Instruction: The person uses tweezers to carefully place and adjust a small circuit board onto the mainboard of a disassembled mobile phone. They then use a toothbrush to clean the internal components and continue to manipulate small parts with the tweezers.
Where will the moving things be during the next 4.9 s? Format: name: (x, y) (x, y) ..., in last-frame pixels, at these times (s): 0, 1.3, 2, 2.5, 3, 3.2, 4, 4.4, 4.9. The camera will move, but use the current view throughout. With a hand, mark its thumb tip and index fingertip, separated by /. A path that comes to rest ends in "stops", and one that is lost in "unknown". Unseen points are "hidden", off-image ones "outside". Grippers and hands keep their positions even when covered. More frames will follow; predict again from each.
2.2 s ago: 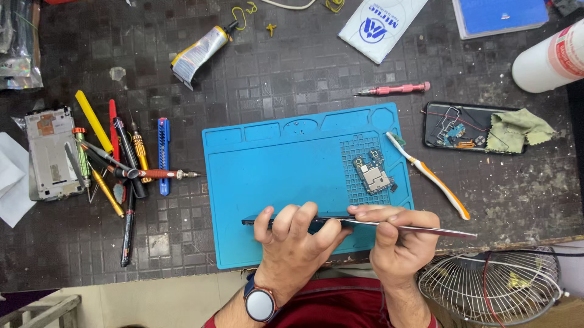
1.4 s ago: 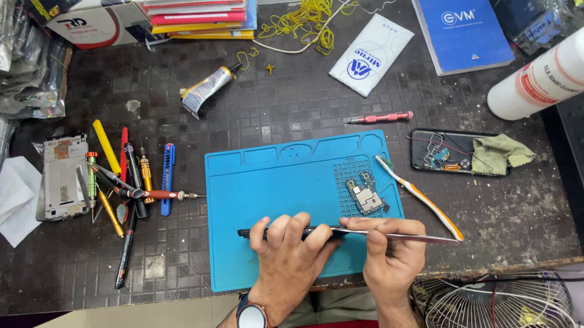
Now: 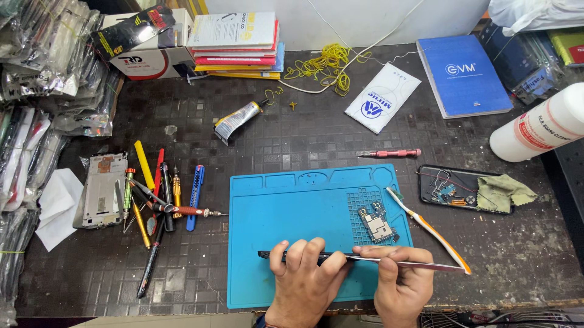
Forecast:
disassembled black phone: (310, 257) (304, 252) (302, 253) (303, 251) (303, 251) (302, 251) (310, 242) (311, 235) (314, 238)
metal tweezers: (406, 263) (404, 261) (403, 262) (407, 262) (405, 259) (404, 259) (424, 252) (413, 243) (394, 234)
left hand: (348, 263)/(338, 257) (343, 258)/(338, 251) (344, 256)/(337, 252) (341, 256)/(328, 255) (341, 259)/(327, 248) (341, 258)/(327, 247) (352, 261)/(327, 229) (354, 258)/(320, 212) (356, 262)/(321, 215)
right hand: (385, 258)/(395, 253) (383, 257)/(393, 251) (383, 258)/(394, 252) (385, 258)/(397, 252) (387, 258)/(398, 250) (388, 260)/(396, 251) (408, 247)/(416, 239) (387, 240)/(401, 234) (366, 231)/(374, 224)

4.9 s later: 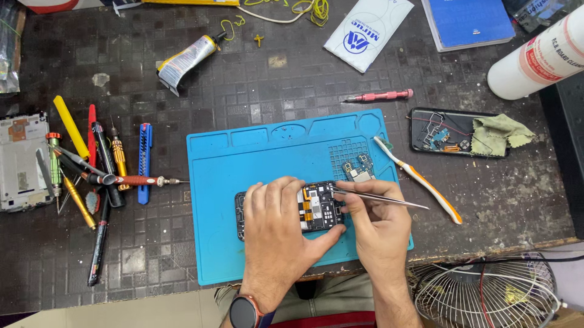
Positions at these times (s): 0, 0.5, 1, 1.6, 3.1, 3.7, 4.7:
metal tweezers: (381, 198) (375, 193) (367, 185) (366, 186) (449, 165) (443, 177) (443, 177)
left hand: (340, 231)/(299, 182) (339, 230)/(299, 183) (338, 230)/(307, 178) (336, 227)/(309, 181) (320, 214)/(303, 184) stops
right hand: (350, 196)/(359, 188) (344, 189)/(350, 187) (338, 186)/(344, 182) (334, 188)/(342, 185) (432, 186)/(460, 173) (382, 207)/(391, 200) (340, 216)/(341, 205)

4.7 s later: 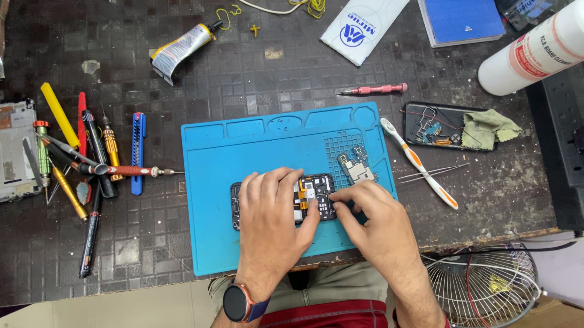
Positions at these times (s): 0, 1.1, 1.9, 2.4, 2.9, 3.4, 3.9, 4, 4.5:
small circuit board with silver shields: (357, 168) (357, 168) (357, 168) (353, 173) (345, 187) (321, 200) stops
left hand: (314, 202)/(298, 172) (314, 202)/(299, 171) (306, 201)/(297, 180) (301, 201)/(298, 184) (301, 199)/(297, 184) (302, 201)/(295, 184) (306, 207)/(295, 184) stops
right hand: (336, 207)/(337, 196) (340, 213)/(336, 200) (354, 188)/(377, 162) (357, 188)/(375, 178) (363, 201)/(367, 188) (338, 219)/(344, 204) (334, 220)/(339, 208) (333, 219)/(338, 208) (330, 227)/(337, 210)

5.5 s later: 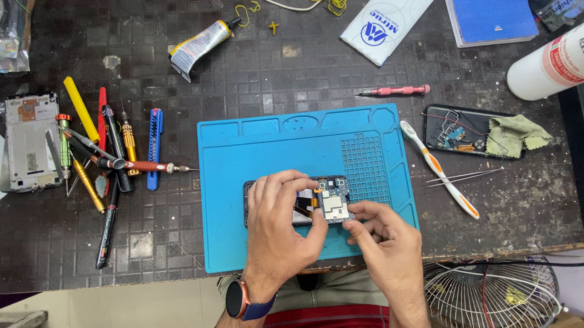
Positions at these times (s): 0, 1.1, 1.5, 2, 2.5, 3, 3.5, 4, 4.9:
left hand: (316, 212)/(311, 186) (310, 211)/(309, 186) (303, 213)/(309, 185) (313, 213)/(309, 175) (314, 199)/(309, 177) (313, 189)/(308, 177) (312, 194)/(313, 175) (320, 189)/(315, 175) (323, 190)/(314, 174)

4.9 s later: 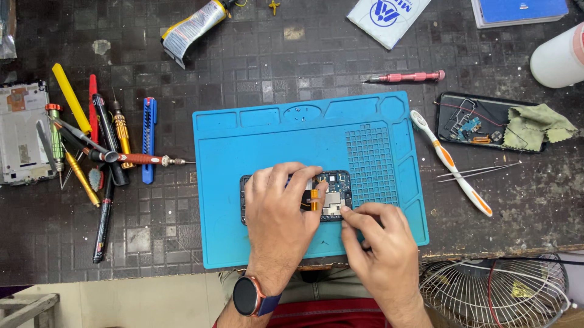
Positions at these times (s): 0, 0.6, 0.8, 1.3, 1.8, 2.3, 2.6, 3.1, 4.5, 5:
disassembled black phone: (297, 198) (296, 199) (296, 199) (296, 198) (296, 197) (295, 197) (290, 201) (308, 218) (353, 206) (353, 203)
small circuit board with silver shields: (334, 198) (335, 198) (335, 198) (334, 196) (333, 195) (332, 196) (327, 200) (322, 228) (363, 231) (363, 229)
left hand: (325, 187)/(316, 170) (325, 187)/(315, 170) (325, 187)/(315, 171) (332, 195)/(315, 170) (331, 194)/(314, 169) (335, 231)/(316, 168) (320, 228)/(309, 173) (296, 266)/(331, 195) (354, 256)/(350, 236) (350, 255)/(344, 230)
right hand: (345, 226)/(346, 210) (350, 230)/(351, 219) (350, 229)/(351, 219) (350, 230)/(345, 207) (350, 230)/(342, 190) (352, 227)/(352, 199) (353, 227)/(355, 198) (336, 243)/(357, 194) (362, 226)/(383, 224) (343, 226)/(375, 200)

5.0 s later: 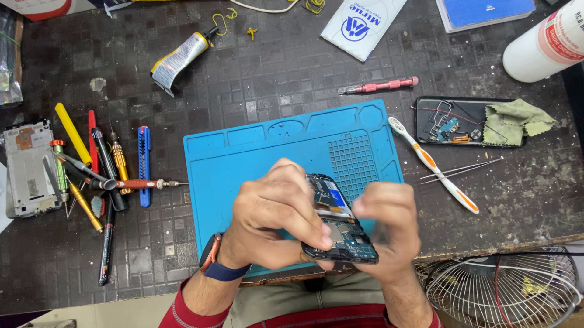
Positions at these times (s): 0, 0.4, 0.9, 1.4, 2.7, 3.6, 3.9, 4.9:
disassembled black phone: (330, 217) (302, 216) (310, 186) (305, 181) (337, 209) (337, 208) (339, 208) (346, 213)
small circuit board with silver shields: (341, 241) (284, 201) (289, 162) (293, 142) (352, 175) (352, 175) (357, 178) (365, 181)
left hand: (331, 268)/(322, 244) (274, 229)/(283, 209) (260, 162)/(316, 129) (259, 147)/(330, 139) (343, 217)/(358, 182) (342, 214)/(355, 178) (345, 216)/(359, 178) (349, 221)/(364, 176)
right hand: (328, 238)/(356, 212) (324, 222)/(334, 203) (326, 210)/(331, 205) (324, 227)/(329, 191) (359, 194)/(364, 181) (362, 191)/(361, 179) (356, 193)/(361, 182) (358, 194)/(361, 183)

